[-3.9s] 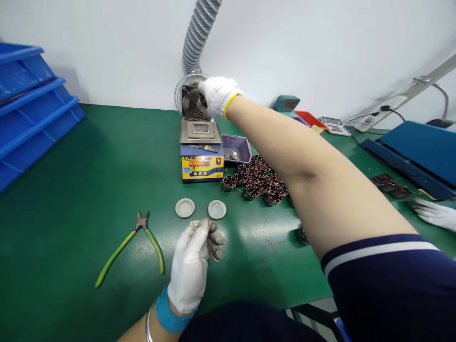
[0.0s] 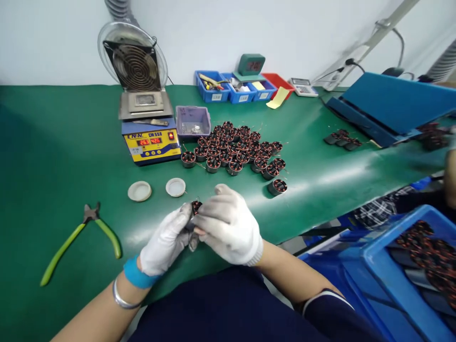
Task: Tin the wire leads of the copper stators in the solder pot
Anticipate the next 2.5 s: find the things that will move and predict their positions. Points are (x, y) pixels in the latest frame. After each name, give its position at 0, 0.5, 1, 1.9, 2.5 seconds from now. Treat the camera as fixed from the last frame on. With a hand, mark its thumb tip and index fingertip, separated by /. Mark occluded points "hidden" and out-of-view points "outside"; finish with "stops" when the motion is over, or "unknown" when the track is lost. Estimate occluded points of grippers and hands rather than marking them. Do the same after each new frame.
copper-wound stator: (195, 213) (174, 251) (165, 229) (194, 214) (201, 213)
left hand: (195, 209)/(201, 220) (141, 182)/(159, 207) (149, 191)/(181, 202) (196, 239)/(166, 190) (177, 216)/(173, 211)
right hand: (198, 230)/(194, 221) (166, 234)/(178, 233) (157, 222)/(168, 223) (186, 225)/(189, 183) (203, 217)/(194, 200)

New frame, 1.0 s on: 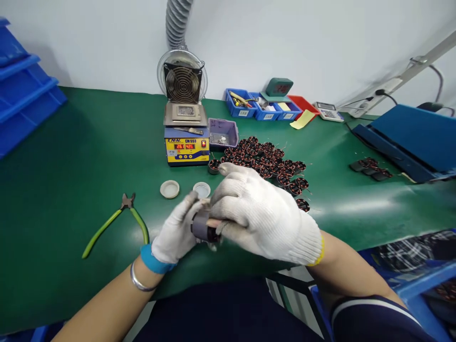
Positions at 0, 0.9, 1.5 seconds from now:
copper-wound stator: (205, 226) (225, 217) (230, 218)
left hand: (194, 189)/(213, 205) (225, 241)/(212, 191) (210, 217)/(205, 212)
right hand: (206, 218)/(212, 220) (215, 227)/(224, 188) (230, 222)/(225, 205)

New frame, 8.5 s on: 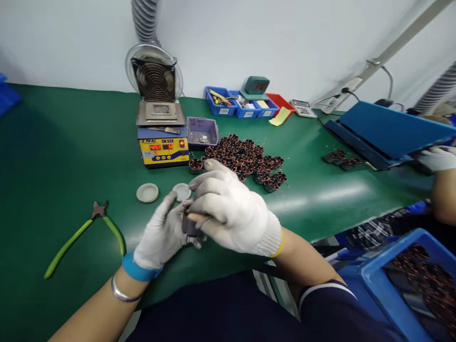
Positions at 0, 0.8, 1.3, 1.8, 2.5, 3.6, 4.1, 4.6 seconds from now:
copper-wound stator: (191, 223) (209, 224) (219, 218) (210, 222) (211, 220) (191, 180) (168, 111) (162, 88)
left hand: (176, 191)/(190, 205) (207, 234)/(185, 194) (199, 219)/(195, 221) unknown
right hand: (187, 216)/(189, 218) (207, 227)/(204, 208) (215, 223)/(217, 204) (207, 225)/(208, 207) (202, 226)/(209, 204) (191, 180)/(184, 178) (167, 107)/(163, 103) (163, 86)/(164, 83)

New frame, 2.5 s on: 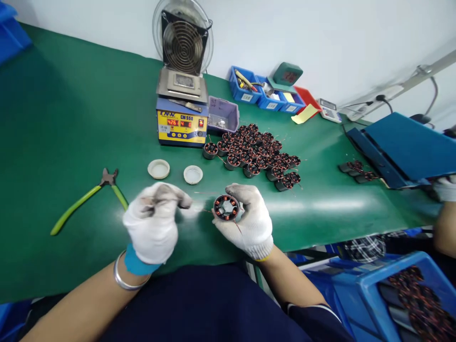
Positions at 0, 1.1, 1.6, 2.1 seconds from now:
copper-wound stator: (227, 207) (205, 163) (197, 81) (192, 53)
left hand: (178, 188)/(178, 203) (232, 231)/(221, 233) (229, 223)/(224, 214) (228, 222)/(223, 214)
right hand: (216, 212)/(227, 191) (206, 163)/(198, 160) (198, 75)/(193, 71) (194, 50)/(195, 47)

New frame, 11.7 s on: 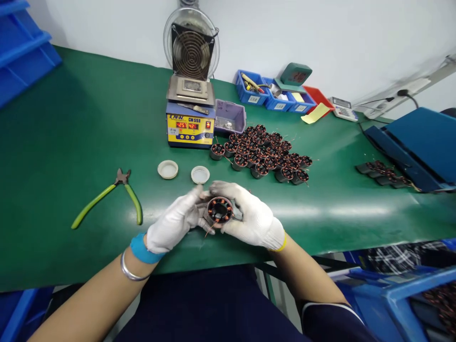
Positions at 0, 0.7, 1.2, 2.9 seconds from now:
copper-wound stator: (220, 210) (226, 204) (223, 176) (195, 54)
left hand: (207, 187)/(218, 202) (214, 204)/(204, 210) (227, 230)/(215, 236) (220, 208)/(219, 208)
right hand: (217, 220)/(212, 191) (231, 210)/(224, 189) (224, 187)/(220, 163) (199, 64)/(195, 63)

